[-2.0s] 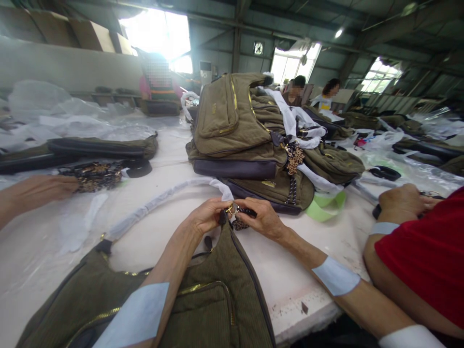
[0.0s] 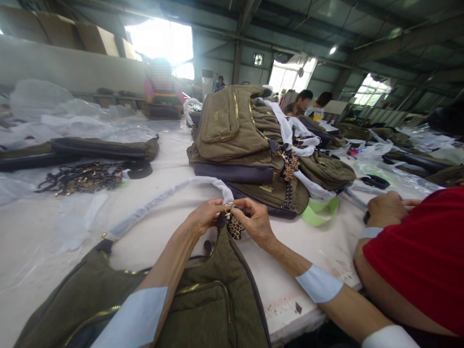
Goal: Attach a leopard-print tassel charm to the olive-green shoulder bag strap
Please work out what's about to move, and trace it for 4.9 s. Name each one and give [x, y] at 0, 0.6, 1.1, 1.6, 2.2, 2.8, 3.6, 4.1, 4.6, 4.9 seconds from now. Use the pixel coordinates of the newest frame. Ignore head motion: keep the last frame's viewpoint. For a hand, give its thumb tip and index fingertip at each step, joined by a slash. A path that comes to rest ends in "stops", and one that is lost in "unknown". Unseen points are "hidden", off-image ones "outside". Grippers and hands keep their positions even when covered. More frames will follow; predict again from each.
leopard-print tassel charm: [235, 224] [236, 230] [244, 224] [242, 229] [243, 230] [243, 216] [238, 217] [237, 216] [241, 228] [242, 229]
left hand: [235, 207]/[225, 210] [234, 211]/[226, 213] [233, 207]/[230, 208] [236, 208]/[232, 204] [234, 209]/[229, 203] [233, 207]/[228, 200] [233, 210]/[230, 201] [234, 210]/[228, 202] [238, 211]/[232, 203] [239, 209]/[234, 204]
right hand: [232, 210]/[230, 206] [233, 208]/[234, 204] [241, 205]/[241, 201] [237, 211]/[238, 208] [238, 214]/[235, 208] [241, 216]/[234, 214] [237, 216]/[234, 215] [241, 211]/[235, 214] [240, 216]/[238, 212] [240, 214]/[231, 206]

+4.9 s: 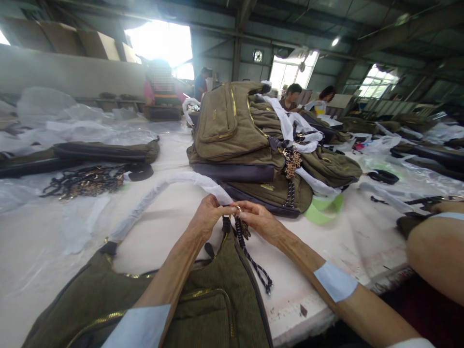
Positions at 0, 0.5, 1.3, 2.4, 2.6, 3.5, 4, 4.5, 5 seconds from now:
leopard-print tassel charm: [242, 230] [241, 228] [236, 222] [235, 216] [235, 216] [234, 219] [237, 220] [238, 225] [239, 222]
left hand: [239, 209]/[234, 204] [239, 209]/[235, 205] [232, 207]/[235, 204] [235, 206]/[230, 211] [234, 205]/[230, 210] [232, 215]/[231, 212] stops
right hand: [239, 215]/[231, 207] [239, 217]/[234, 212] [236, 222]/[236, 216] [237, 215]/[236, 213] [236, 215]/[236, 212] [236, 223]/[231, 212] [240, 224]/[232, 213] [235, 224]/[231, 215] [240, 220]/[234, 213]

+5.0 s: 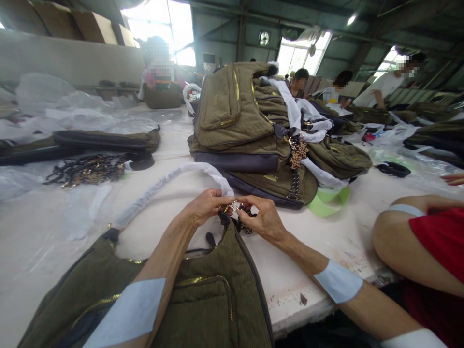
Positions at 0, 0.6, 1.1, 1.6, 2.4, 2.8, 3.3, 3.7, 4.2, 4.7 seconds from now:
leopard-print tassel charm: [240, 212] [232, 204] [231, 204] [231, 204] [235, 206] [247, 222] [245, 226] [243, 222] [252, 222] [244, 223]
olive-green shoulder bag: [175, 288] [170, 289] [169, 290] [167, 291] [166, 292] [165, 291] [164, 287] [165, 286] [170, 285] [171, 285]
left hand: [237, 199]/[235, 202] [231, 196]/[229, 201] [230, 199]/[229, 197] [231, 200]/[228, 198] [232, 199]/[230, 197] [230, 194]/[229, 192] [230, 192]/[230, 189] [232, 192]/[231, 189] [234, 194]/[232, 190] [234, 194]/[233, 194]
right hand: [241, 210]/[235, 203] [233, 201]/[227, 194] [231, 202]/[224, 195] [231, 201]/[224, 194] [233, 206]/[226, 196] [234, 212]/[230, 203] [242, 205]/[234, 207] [244, 209]/[241, 212] [297, 179]/[294, 185] [239, 216]/[238, 213]

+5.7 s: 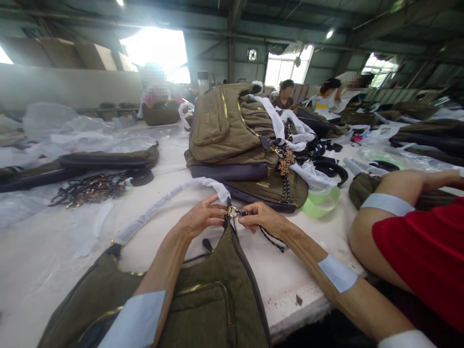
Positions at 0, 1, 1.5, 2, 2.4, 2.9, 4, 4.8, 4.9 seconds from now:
leopard-print tassel charm: [245, 218] [245, 239] [241, 240] [237, 243] [235, 241] [240, 238] [239, 246] [239, 227] [239, 226]
olive-green shoulder bag: [170, 296] [165, 312] [159, 321] [157, 326] [155, 327] [156, 327] stops
left hand: [227, 215]/[225, 200] [229, 224]/[223, 202] [224, 225]/[222, 206] [220, 221]/[222, 206] stops
right hand: [239, 220]/[241, 223] [239, 234]/[244, 244] [245, 229]/[247, 240] [241, 254]/[242, 247] [238, 233]/[235, 228] [244, 234]/[245, 232] [241, 227]/[237, 229] [231, 232]/[228, 229] [231, 234]/[232, 232]

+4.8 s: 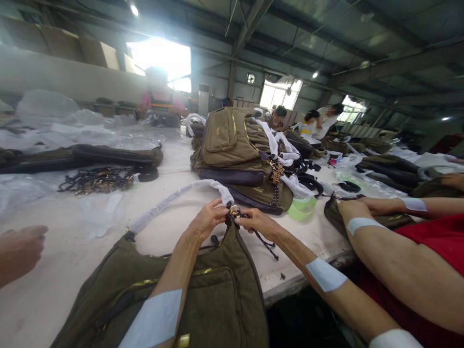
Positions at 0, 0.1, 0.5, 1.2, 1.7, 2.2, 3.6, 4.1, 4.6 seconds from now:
leopard-print tassel charm: [241, 217] [241, 216] [232, 230] [241, 227] [241, 226] [235, 226] stops
olive-green shoulder bag: [178, 288] [178, 287] [178, 288] [177, 289] [178, 289] [179, 286] [182, 274] [184, 272] [184, 272]
right hand: [235, 220]/[231, 220] [236, 221]/[235, 222] [233, 225]/[243, 231] [238, 218]/[238, 224] [236, 214]/[236, 215] [238, 218]/[238, 212] [232, 212]/[229, 203] stops

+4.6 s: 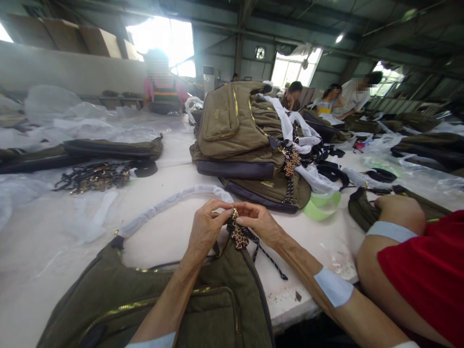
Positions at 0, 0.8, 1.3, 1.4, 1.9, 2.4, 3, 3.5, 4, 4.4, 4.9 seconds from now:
leopard-print tassel charm: [240, 234] [244, 228] [243, 229] [241, 228] [238, 231] [239, 234] [239, 236] [240, 235] [239, 232] [255, 232] [224, 232]
olive-green shoulder bag: [170, 297] [173, 297] [173, 296] [173, 296] [172, 296] [173, 296] [173, 296] [173, 296] [173, 291] [174, 282] [167, 289]
left hand: [233, 209]/[234, 210] [232, 210]/[234, 209] [233, 209]/[232, 211] [234, 210]/[233, 209] [235, 211]/[235, 214] [232, 212]/[230, 208] [234, 215]/[231, 206] [235, 214]/[238, 206] [234, 211]/[233, 206] [236, 214]/[234, 211] [227, 210]/[217, 202]
right hand: [238, 220]/[232, 207] [241, 212]/[239, 212] [238, 215]/[236, 211] [239, 213]/[237, 210] [239, 213]/[236, 211] [235, 220]/[232, 209] [234, 222]/[232, 212] [236, 221]/[236, 212] [237, 210]/[233, 207] [244, 212]/[243, 220] [225, 218]/[226, 218]

